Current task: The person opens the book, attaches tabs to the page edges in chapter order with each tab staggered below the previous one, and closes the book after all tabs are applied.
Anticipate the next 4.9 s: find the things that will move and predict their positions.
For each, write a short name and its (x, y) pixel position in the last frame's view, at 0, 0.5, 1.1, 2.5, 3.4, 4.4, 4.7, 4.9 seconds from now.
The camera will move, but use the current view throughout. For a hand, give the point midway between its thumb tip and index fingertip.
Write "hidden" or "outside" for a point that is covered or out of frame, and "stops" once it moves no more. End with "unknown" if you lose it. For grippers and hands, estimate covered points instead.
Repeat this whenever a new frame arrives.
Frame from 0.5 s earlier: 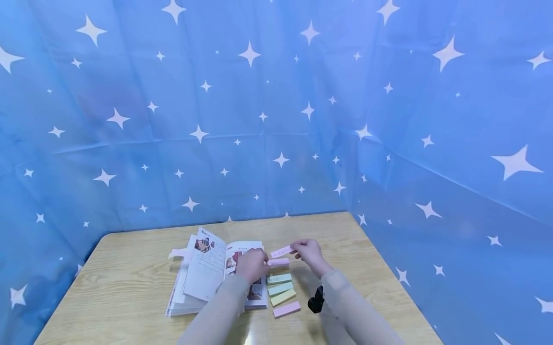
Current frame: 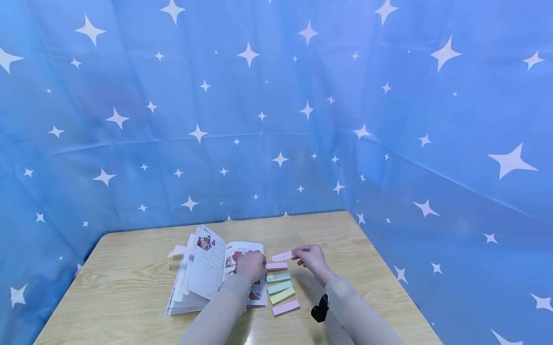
pink sticky tab: (283, 257) (285, 259) (277, 265) (268, 275) (268, 274) (269, 273) (268, 275) (267, 277)
left hand: (272, 269) (274, 270) (266, 264) (259, 277) (266, 281) stops
right hand: (299, 252) (301, 255) (293, 260) (283, 272) (283, 270) (283, 275) (273, 298) (268, 304)

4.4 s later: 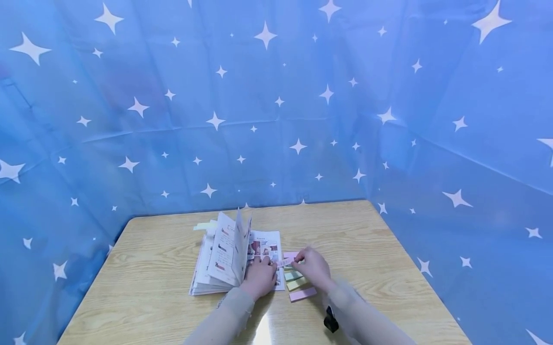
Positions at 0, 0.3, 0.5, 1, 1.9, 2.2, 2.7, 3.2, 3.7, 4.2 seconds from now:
left hand: (284, 270) (282, 272) (282, 273) (285, 271) (281, 273) (278, 277) (276, 293) (274, 286) (277, 281) (275, 274)
right hand: (299, 265) (289, 286) (284, 292) (288, 298) (288, 299) (288, 298) (288, 297) (285, 290) (289, 295) (291, 296)

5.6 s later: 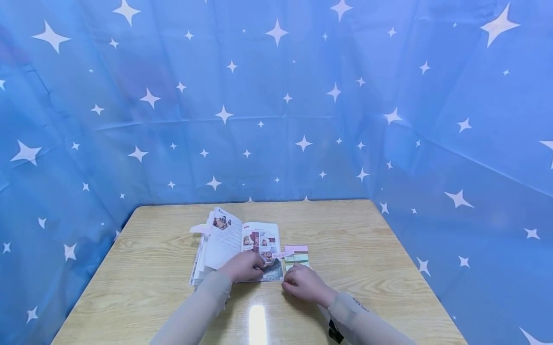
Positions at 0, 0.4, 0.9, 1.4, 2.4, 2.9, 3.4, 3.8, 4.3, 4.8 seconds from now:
pink sticky tab: (283, 254) (283, 254) (283, 254) (283, 254) (284, 243) (255, 237) (221, 229) (198, 254) stops
left hand: (271, 274) (269, 276) (271, 276) (275, 274) (273, 257) (290, 262) (292, 257) (269, 255) (252, 247) (249, 246)
right hand: (289, 287) (289, 286) (287, 271) (287, 272) (274, 274) (261, 274) (254, 274) (258, 284) (254, 283) (253, 282)

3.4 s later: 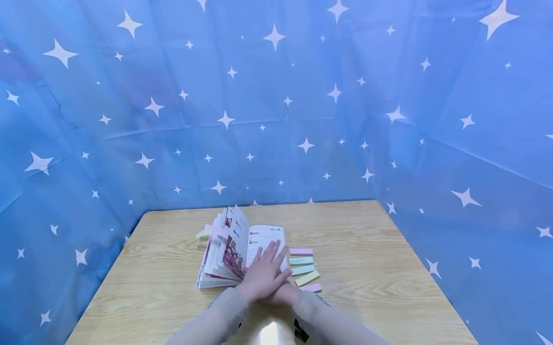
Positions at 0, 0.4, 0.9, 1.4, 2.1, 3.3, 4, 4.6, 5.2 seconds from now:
pink sticky tab: (219, 232) (199, 258) stops
left hand: (295, 260) (272, 258) (255, 250) (253, 249) (255, 249) (251, 249) stops
right hand: (257, 277) (261, 287) (257, 286) (257, 285) (258, 286) (254, 273) (257, 262) (257, 252) (255, 240)

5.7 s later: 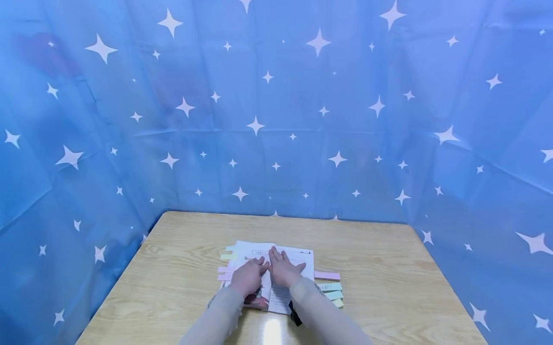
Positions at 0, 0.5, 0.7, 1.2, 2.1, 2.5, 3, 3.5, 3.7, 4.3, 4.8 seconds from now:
left hand: (271, 270) (272, 271) (271, 271) (271, 271) (274, 266) (294, 267) (316, 278) (326, 290) (327, 291) (326, 290) (321, 282)
right hand: (276, 261) (275, 277) (272, 285) (269, 300) unknown

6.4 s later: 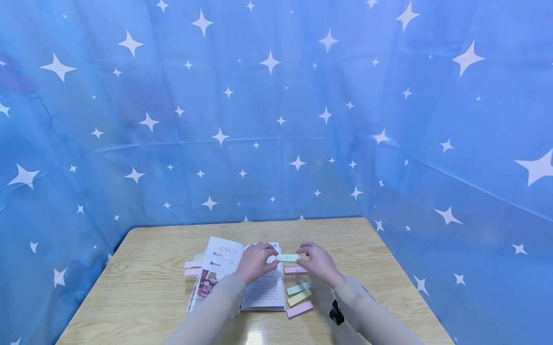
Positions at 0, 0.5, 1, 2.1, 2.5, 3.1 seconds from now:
green sticky tab pad: (289, 259) (289, 261) (293, 268) (307, 325) stops
green sticky tab: (289, 258) (289, 259) (297, 253) (297, 258) (294, 260) (289, 286)
left hand: (285, 259) (285, 260) (286, 270) (299, 327) (294, 301) (279, 293)
right hand: (304, 257) (305, 257) (316, 253) (316, 260) (313, 264) (306, 286)

